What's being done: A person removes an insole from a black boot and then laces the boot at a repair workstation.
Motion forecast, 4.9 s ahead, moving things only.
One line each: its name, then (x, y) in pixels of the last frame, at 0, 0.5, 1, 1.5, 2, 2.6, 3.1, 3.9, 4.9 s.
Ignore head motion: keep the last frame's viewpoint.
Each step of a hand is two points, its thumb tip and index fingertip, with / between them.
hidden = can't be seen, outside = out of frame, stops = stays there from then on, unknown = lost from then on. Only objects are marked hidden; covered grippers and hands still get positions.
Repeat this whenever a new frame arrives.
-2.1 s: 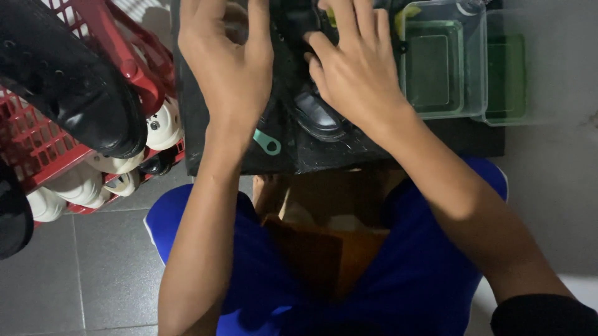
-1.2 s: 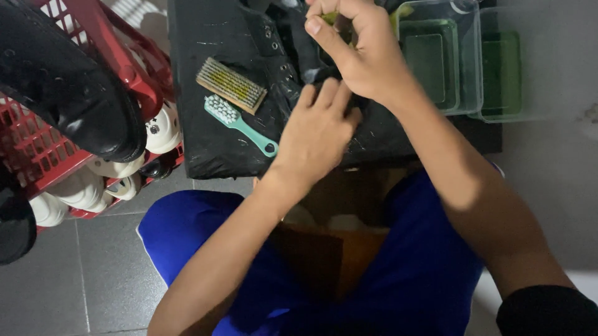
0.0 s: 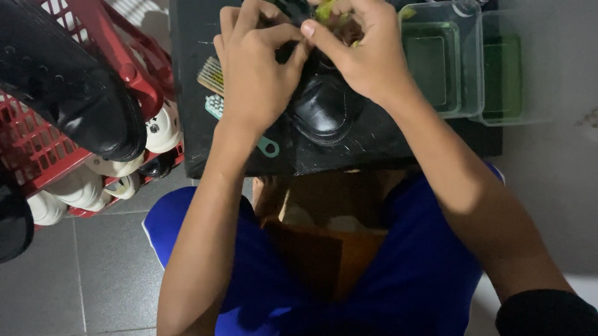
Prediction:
black leather boot: (313, 79) (307, 73) (299, 73) (303, 76) (297, 85) (312, 81) (308, 77) (300, 76) (311, 77)
black shoelace: (297, 28) (286, 36) (285, 45) (259, 31) (266, 27) (284, 33) (284, 37) (285, 12) (283, 42)
left hand: (313, 32)/(308, 42) outside/(269, 15) outside (290, 39)/(243, 25) (267, 51)/(262, 21) (290, 77)/(270, 66) (278, 74)/(266, 78) outside/(264, 10) (297, 56)/(272, 80)
right hand: (305, 25)/(318, 32) (312, 55)/(313, 9) (311, 51)/(310, 14) (320, 45)/(310, 9) (300, 76)/(312, 55) (313, 27)/(319, 33) (310, 19)/(318, 26) (307, 20)/outside (316, 18)/(321, 13)

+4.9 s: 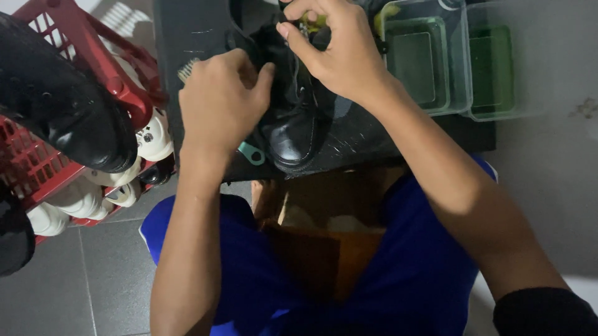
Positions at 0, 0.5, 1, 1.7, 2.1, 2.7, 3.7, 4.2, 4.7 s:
black leather boot: (285, 86) (282, 84) (283, 94) (283, 106) (285, 81) (286, 96) (289, 83) (282, 79) (274, 78)
black shoelace: (257, 51) (234, 40) (241, 32) (277, 67) (280, 72) (268, 58) (269, 37) (259, 54) (243, 49)
left hand: (272, 65)/(250, 89) outside outside (268, 46)/(251, 54) (263, 84)/(261, 98) (274, 69)/(257, 69) (267, 79)/(255, 73) (240, 27)/(240, 42) (227, 8)/outside

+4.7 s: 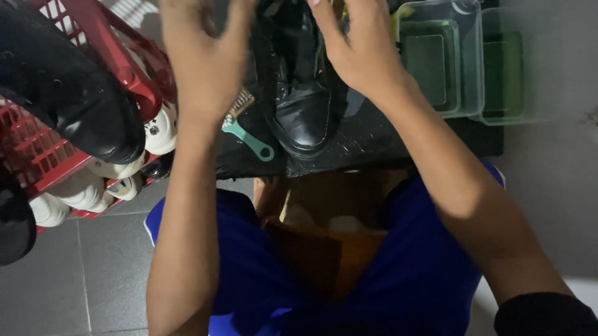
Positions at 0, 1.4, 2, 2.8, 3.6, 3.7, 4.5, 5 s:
black leather boot: (295, 73) (302, 81) (303, 73) (311, 53) (320, 87) (318, 88) (312, 87) (312, 88)
black shoelace: (266, 42) (292, 52) (274, 54) (250, 26) (327, 84) stops
left hand: outside (286, 33)/(268, 49) (289, 46)/(271, 48) (312, 65)/(300, 73) (330, 80)/(320, 73) (329, 81)/(320, 75) (322, 88)/(311, 77) (325, 86)/(312, 78)
right hand: (310, 7)/outside (309, 38)/(315, 50) (316, 15)/(328, 26) (317, 22)/(340, 32) (333, 87)/(346, 96) (339, 89)/(343, 93) (329, 89)/(336, 93) (334, 87)/(335, 88)

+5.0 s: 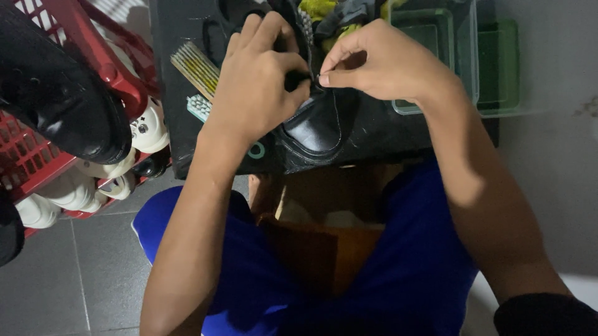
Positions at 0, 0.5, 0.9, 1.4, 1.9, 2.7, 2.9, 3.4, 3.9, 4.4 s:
left hand: (312, 80)/(298, 71) (309, 73)/(293, 85) (309, 90)/(298, 77) (310, 84)/(295, 81) (315, 89)/(304, 79) (308, 75)/(296, 82) (306, 75)/(295, 85) (305, 73)/(299, 73) (314, 85)/(312, 80) (312, 82)/(294, 88)
right hand: (321, 81)/(323, 81) (321, 82)/(321, 82) (324, 85)/(321, 86) (328, 77)/(324, 79) (324, 80)/(320, 84) (326, 89)/(323, 93) (326, 89)/(322, 90) (320, 86)/(328, 87) (323, 87)/(328, 94) (329, 74)/(324, 77)

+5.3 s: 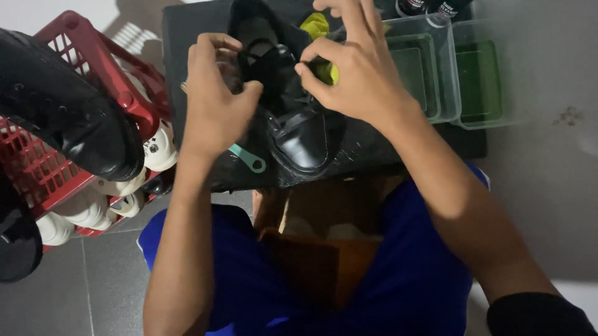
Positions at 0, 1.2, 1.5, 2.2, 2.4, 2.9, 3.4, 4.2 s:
black shoelace: (263, 49) (279, 78) (281, 78) (211, 38) (211, 66) (285, 77) (298, 66) (269, 98)
left hand: (252, 84)/(238, 53) (279, 55)/(281, 117) (283, 74)/(288, 81) (152, 29)/(189, 17) (136, 29)/(165, 12) (279, 73)/(285, 99) (294, 97)/(279, 121) (253, 110)/(258, 104)
right hand: (296, 66)/(309, 63) (290, 88)/(294, 86) (292, 100)/(294, 100) (298, 124)/(306, 132) (321, 118)/(332, 128) (290, 70)/(293, 97) (298, 64)/(289, 66) (282, 95)/(281, 87)

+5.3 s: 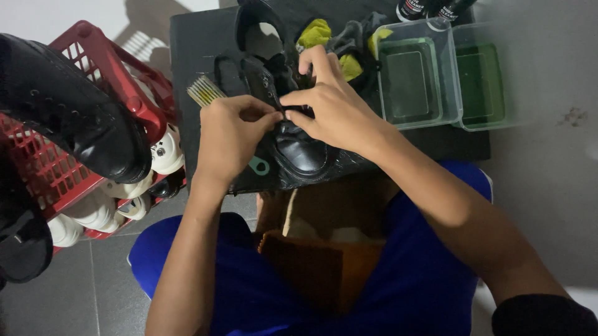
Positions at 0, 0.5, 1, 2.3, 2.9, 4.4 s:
black leather boot: (283, 97) (283, 96) (281, 96) (289, 100) (282, 97) (300, 97)
black shoelace: (281, 110) (281, 109) (279, 97) (288, 76) (213, 28) (259, 24)
left hand: (280, 115)/(275, 118) (279, 111)/(264, 110) (278, 93)/(261, 99) (276, 76)/(275, 82) (223, 35)/(203, 15) (296, 53)/(268, 65)
right hand: (287, 115)/(286, 106) (287, 118)/(296, 114) (288, 116)/(287, 103) (298, 63)/(303, 46) (288, 83)/(295, 54) (309, 72)/(315, 47)

